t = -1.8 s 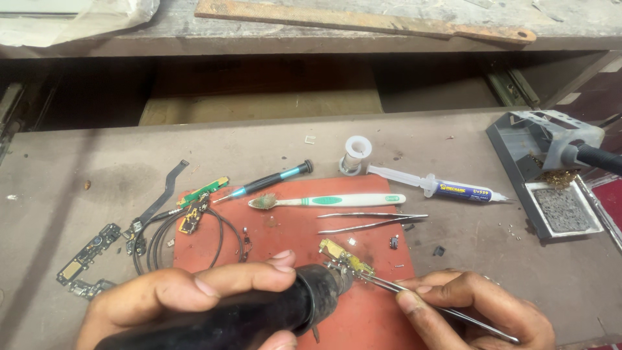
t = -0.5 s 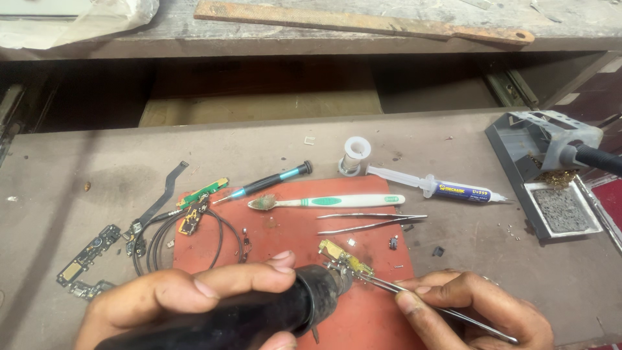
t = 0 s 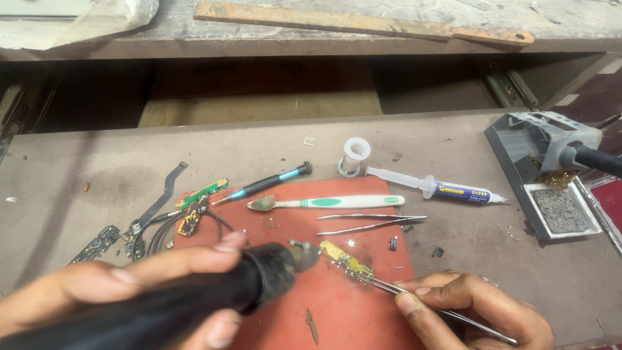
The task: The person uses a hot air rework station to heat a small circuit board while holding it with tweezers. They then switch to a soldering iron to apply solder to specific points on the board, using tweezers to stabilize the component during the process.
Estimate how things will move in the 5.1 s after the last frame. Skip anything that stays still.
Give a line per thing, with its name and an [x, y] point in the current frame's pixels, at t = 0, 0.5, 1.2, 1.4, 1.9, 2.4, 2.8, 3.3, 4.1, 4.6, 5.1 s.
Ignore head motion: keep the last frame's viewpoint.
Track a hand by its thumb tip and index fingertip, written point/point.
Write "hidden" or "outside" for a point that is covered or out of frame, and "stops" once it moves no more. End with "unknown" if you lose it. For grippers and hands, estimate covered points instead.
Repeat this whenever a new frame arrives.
black hot air gun with hose: [185, 301] [154, 294] [156, 296] [157, 297] [157, 297] [158, 298] [159, 298] [158, 297] [208, 309] [180, 306] [233, 313]
left hand: [206, 318]/[166, 276] [190, 296]/[149, 268] [95, 271]/[188, 252] [98, 273]/[182, 255] [147, 297]/[185, 260] [122, 294]/[184, 261] [184, 310]/[177, 270] [183, 312]/[178, 277] [211, 331]/[170, 283] [212, 313]/[153, 266] [254, 330]/[201, 281]
right hand: [410, 300]/[425, 302] [410, 300]/[425, 302] [411, 300]/[427, 303] [410, 300]/[427, 302] [410, 300]/[427, 301] [411, 300]/[430, 302] [412, 300]/[431, 301] [415, 301]/[433, 301] [422, 298]/[438, 301] [419, 298]/[436, 299] [409, 299]/[425, 294]

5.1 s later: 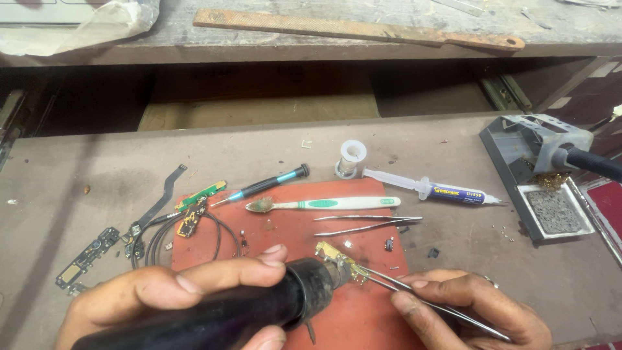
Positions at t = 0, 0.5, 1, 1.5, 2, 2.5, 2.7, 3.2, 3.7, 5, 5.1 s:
black hot air gun with hose: [233, 312] [221, 306] [207, 306] [130, 323] [127, 315] [138, 272] [92, 226] outside hidden hidden outside
metal tweezers: [432, 303] [443, 302] [427, 293] [394, 287] [394, 260] [378, 287] [378, 287] [378, 287] [378, 287] hidden hidden
left hand: [254, 329]/[202, 282] [247, 324]/[195, 276] [244, 314]/[181, 272] outside/[78, 308] [153, 324]/[77, 300] [183, 278]/[70, 273] [155, 231]/[33, 232] [23, 113]/outside unknown
right hand: [406, 300]/[422, 295] [412, 299]/[419, 287] [405, 291]/[412, 281] [373, 284]/[379, 270] [399, 271]/[409, 265] [314, 261]/[320, 232] [238, 227]/[239, 198] outside unknown

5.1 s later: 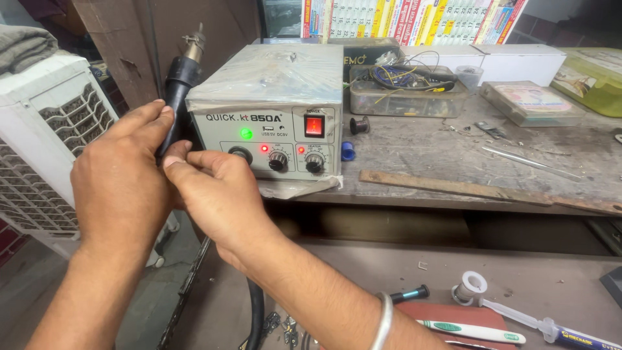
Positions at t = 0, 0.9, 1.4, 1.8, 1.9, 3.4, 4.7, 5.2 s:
black hot air gun with hose: [171, 112] [171, 122] [173, 129] [173, 129] [173, 129] hidden hidden hidden
left hand: [183, 142]/[168, 112] [180, 167]/[165, 133] [223, 142]/[212, 112] [305, 136]/[299, 101] [305, 139]/[299, 106] outside outside outside
right hand: [170, 155]/[157, 171] [198, 174]/[219, 150] [244, 175]/[256, 148] [296, 174]/[292, 162] [301, 175]/[302, 159] outside outside outside

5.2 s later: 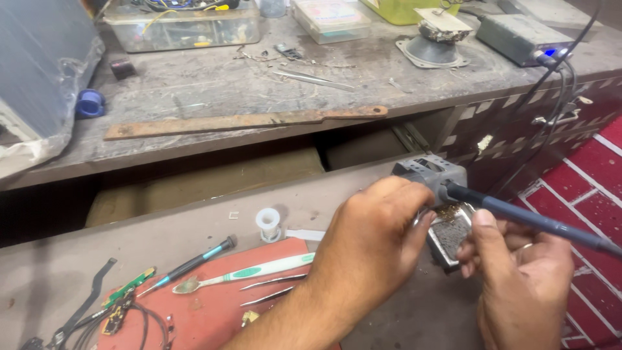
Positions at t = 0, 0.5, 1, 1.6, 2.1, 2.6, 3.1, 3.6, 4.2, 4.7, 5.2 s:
metal tweezers: [422, 213] [421, 212] [308, 266] outside outside outside outside stops
blue and black soldering iron: [515, 214] [513, 219] [503, 286] [407, 338] outside outside outside outside outside outside outside
left hand: [430, 218]/[430, 202] [438, 210]/[433, 195] [338, 257]/[328, 244] outside outside outside stops
right hand: [481, 218]/[508, 213] [477, 207]/[489, 194] [500, 270]/[497, 277] [402, 322]/[376, 310] outside/[329, 345] outside/[319, 349] outside outside outside outside outside

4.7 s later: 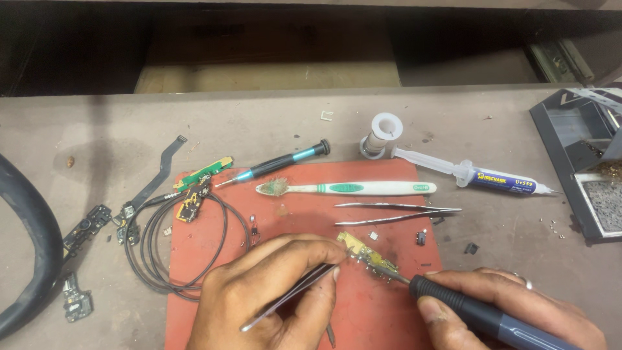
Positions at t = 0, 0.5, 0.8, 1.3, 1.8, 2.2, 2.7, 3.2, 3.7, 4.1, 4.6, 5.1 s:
metal tweezers: [293, 293] [292, 292] [291, 294] [290, 290] [286, 286] stops
blue and black soldering iron: [499, 325] [498, 324] [498, 324] [497, 324] [495, 323] [496, 325] [501, 323] [470, 326] [473, 324] [472, 318] [471, 322] [467, 322]
right hand: [432, 301]/[449, 283] [431, 302]/[448, 283] [432, 303]/[446, 285] [432, 303]/[446, 285] [432, 303]/[444, 283] [433, 303]/[445, 283] [436, 301]/[447, 285] [409, 306]/[423, 277] [413, 303]/[426, 273] [411, 299]/[425, 272] [411, 306]/[422, 275] [411, 306]/[421, 275]

